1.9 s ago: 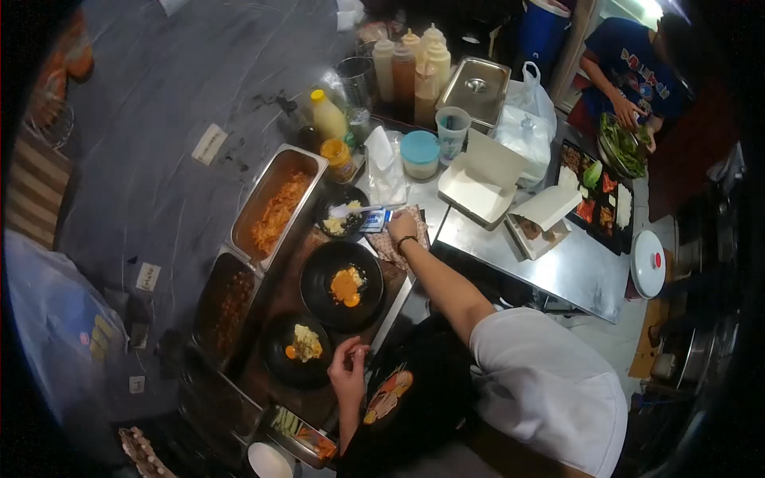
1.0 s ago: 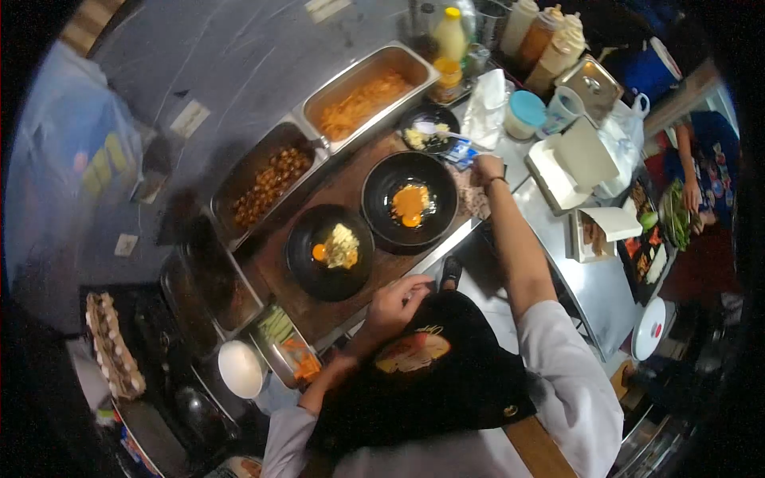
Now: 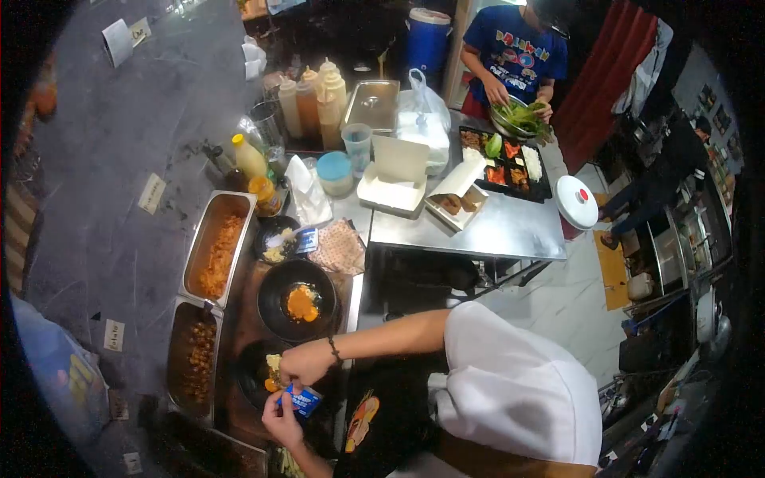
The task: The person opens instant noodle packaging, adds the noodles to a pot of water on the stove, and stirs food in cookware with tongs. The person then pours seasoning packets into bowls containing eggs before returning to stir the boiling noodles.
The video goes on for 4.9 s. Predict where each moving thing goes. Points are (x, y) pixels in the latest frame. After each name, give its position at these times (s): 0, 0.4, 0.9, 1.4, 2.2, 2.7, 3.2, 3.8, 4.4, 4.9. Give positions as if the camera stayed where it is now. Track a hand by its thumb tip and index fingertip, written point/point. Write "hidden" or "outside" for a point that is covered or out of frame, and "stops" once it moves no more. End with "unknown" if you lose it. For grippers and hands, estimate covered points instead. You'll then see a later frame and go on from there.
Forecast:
blue seasoning packet: (304, 400) (289, 411) (286, 405) (284, 388) (260, 373) (254, 376) (257, 381) (258, 384) (247, 384) (247, 385)
left hand: (288, 393)/(288, 392) (268, 397)/(273, 401) (267, 395)/(271, 394) (267, 385)/(266, 389) (258, 384)/(260, 386) (259, 391)/(249, 385) (258, 393)/(245, 385) (262, 389)/(249, 385) (250, 388)/(250, 389) (256, 392)/(251, 394)
right hand: (304, 394)/(303, 384) (286, 402)/(284, 395) (279, 394)/(276, 389) (267, 374)/(264, 365) (265, 365)/(265, 361) (258, 363)/(262, 359) (263, 373)/(266, 367) (263, 374)/(264, 366) (255, 368)/(253, 361) (246, 376)/(247, 371)

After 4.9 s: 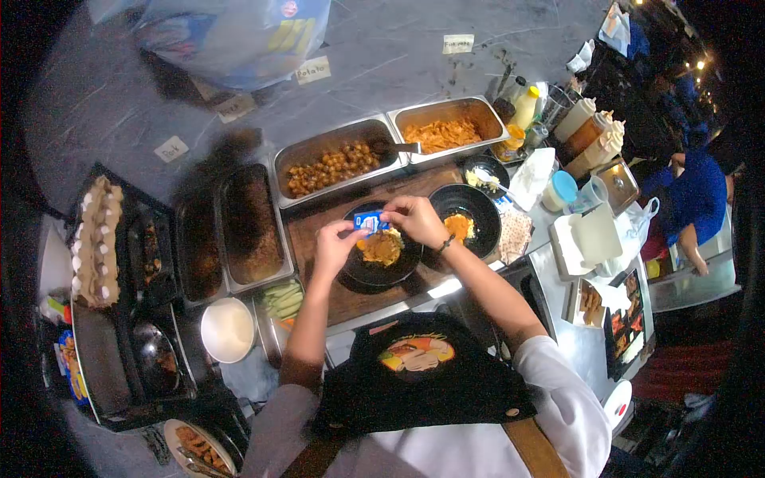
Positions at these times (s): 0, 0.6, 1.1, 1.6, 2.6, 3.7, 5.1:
blue seasoning packet: (371, 221) (382, 190) hidden hidden hidden hidden hidden
blue seasoning packet: (503, 206) (503, 206) (503, 206) (503, 206) (525, 247) hidden (475, 215)
left hand: (367, 232)/(358, 229) (346, 247)/(333, 225) (333, 286)/(328, 269) (391, 340)/(400, 330) (511, 266)/(507, 250) (470, 220)/(463, 220) (465, 218)/(457, 214)
right hand: (388, 217)/(390, 214) (416, 181)/(417, 177) unknown

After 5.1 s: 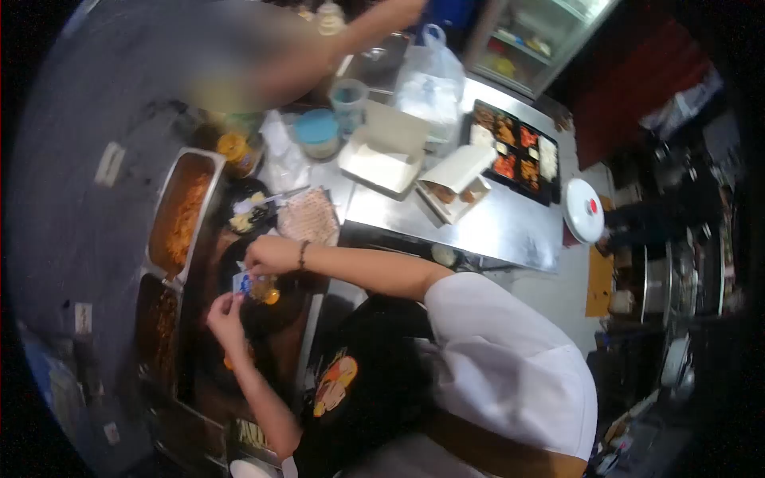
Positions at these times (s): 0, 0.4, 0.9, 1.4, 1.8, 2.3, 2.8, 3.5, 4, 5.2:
blue seasoning packet: (246, 283) (242, 279) (238, 284) (229, 290) (234, 292) (230, 278) (69, 309) hidden hidden hidden
left hand: (243, 295)/(238, 295) (237, 297)/(230, 293) (233, 291)/(230, 290) (234, 288)/(228, 289) (241, 291)/(226, 280) (230, 304)/(214, 295) (232, 378)/(213, 370) (322, 444)/(317, 446) (453, 408)/(453, 408) outside
right hand: (259, 276)/(259, 273) (249, 273)/(251, 267) (255, 278)/(247, 268) (250, 278)/(251, 269) (248, 286)/(244, 276) (244, 279)/(245, 272) (88, 299)/(67, 319) unknown

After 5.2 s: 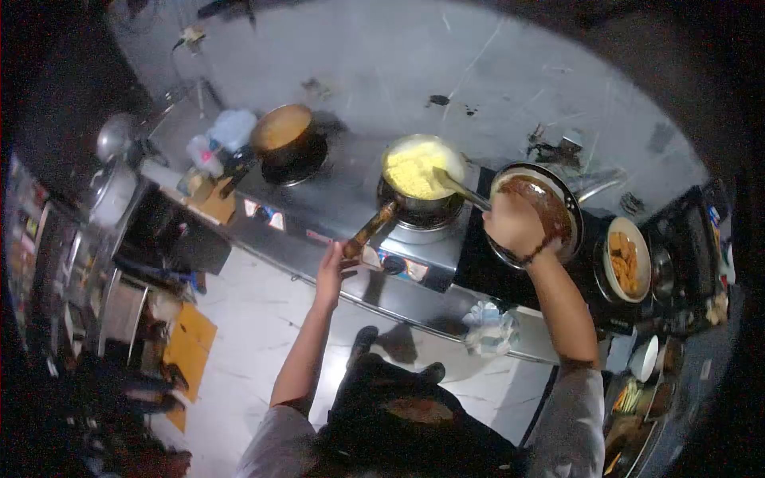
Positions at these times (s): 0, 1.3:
metal tongs: (464, 191) (421, 173)
left hand: (342, 245)/(353, 246) (372, 247)/(384, 243)
right hand: (491, 214)/(499, 212) (443, 192)/(461, 195)

